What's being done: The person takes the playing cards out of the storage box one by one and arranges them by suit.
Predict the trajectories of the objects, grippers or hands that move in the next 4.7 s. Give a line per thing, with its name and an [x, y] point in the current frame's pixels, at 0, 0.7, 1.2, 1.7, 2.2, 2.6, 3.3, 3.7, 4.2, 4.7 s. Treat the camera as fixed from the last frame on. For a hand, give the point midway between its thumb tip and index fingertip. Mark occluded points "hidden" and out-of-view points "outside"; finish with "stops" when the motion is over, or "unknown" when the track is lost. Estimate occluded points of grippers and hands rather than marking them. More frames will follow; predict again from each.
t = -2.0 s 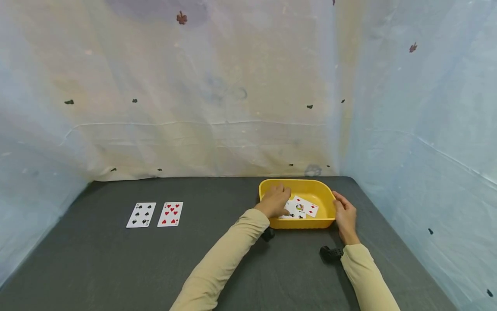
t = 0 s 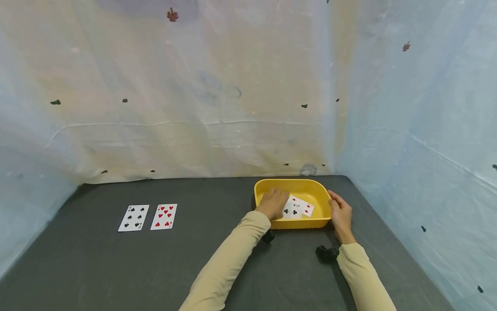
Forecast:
three of clubs playing card: [290, 211] [292, 208] [290, 195] [278, 182] [261, 180] [245, 183] [214, 188] [201, 195] [196, 204] [194, 212]
left hand: [282, 206] [283, 203] [279, 193] [265, 184] [248, 185] [232, 188] [202, 193] [189, 200] [184, 208] [182, 216]

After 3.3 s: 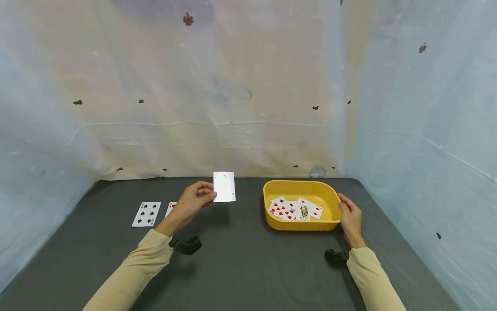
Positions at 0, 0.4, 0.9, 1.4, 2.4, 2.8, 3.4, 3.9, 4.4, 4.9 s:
three of clubs playing card: [224, 187] [212, 194] [206, 203] [205, 210] [206, 214] stops
left hand: [212, 192] [199, 198] [194, 206] [192, 214] [192, 217] [193, 215] [207, 203] [223, 196] [242, 190] [259, 190]

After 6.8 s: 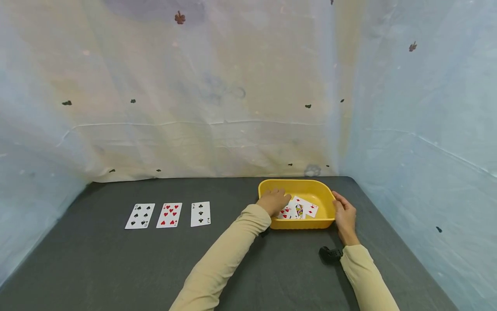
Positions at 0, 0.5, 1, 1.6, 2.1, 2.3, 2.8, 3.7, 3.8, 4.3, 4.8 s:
eight of hearts playing card: [283, 213] [283, 213] [283, 211] [283, 211] [283, 209] [284, 209] [284, 205] [284, 190] [282, 189] [272, 185] [256, 188]
left hand: [280, 208] [279, 208] [277, 210] [276, 208] [280, 205] [281, 205] [281, 197] [277, 190] [276, 189] [264, 185] [246, 189]

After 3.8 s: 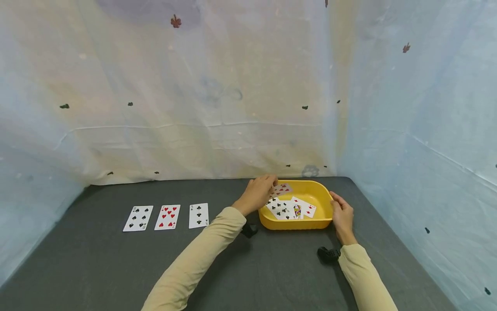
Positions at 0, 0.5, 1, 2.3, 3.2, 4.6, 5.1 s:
eight of hearts playing card: [280, 190] [270, 186] [253, 190] [204, 204] [167, 222] [157, 252] [156, 252]
left hand: [273, 190] [261, 186] [244, 190] [192, 207] [154, 225] [144, 256] [143, 256]

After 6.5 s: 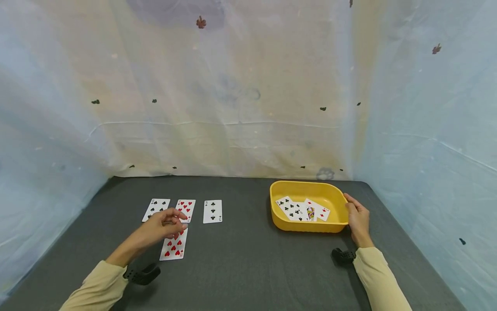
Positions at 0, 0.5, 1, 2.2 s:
left hand: [181, 225] [197, 209] [217, 198] [279, 192]

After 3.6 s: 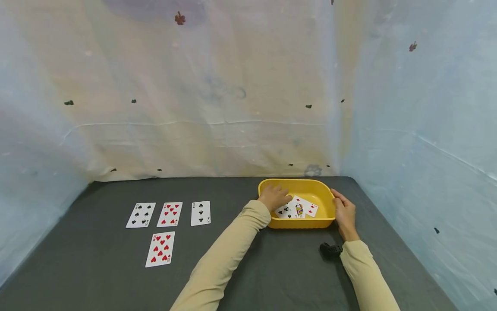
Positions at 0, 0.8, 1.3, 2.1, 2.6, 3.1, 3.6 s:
six of clubs playing card: [283, 212] [284, 211] [283, 209] [283, 204] [284, 199] [287, 188] [281, 179]
left hand: [280, 201] [279, 208] [278, 206] [279, 197] [279, 192] [282, 187] [274, 176]

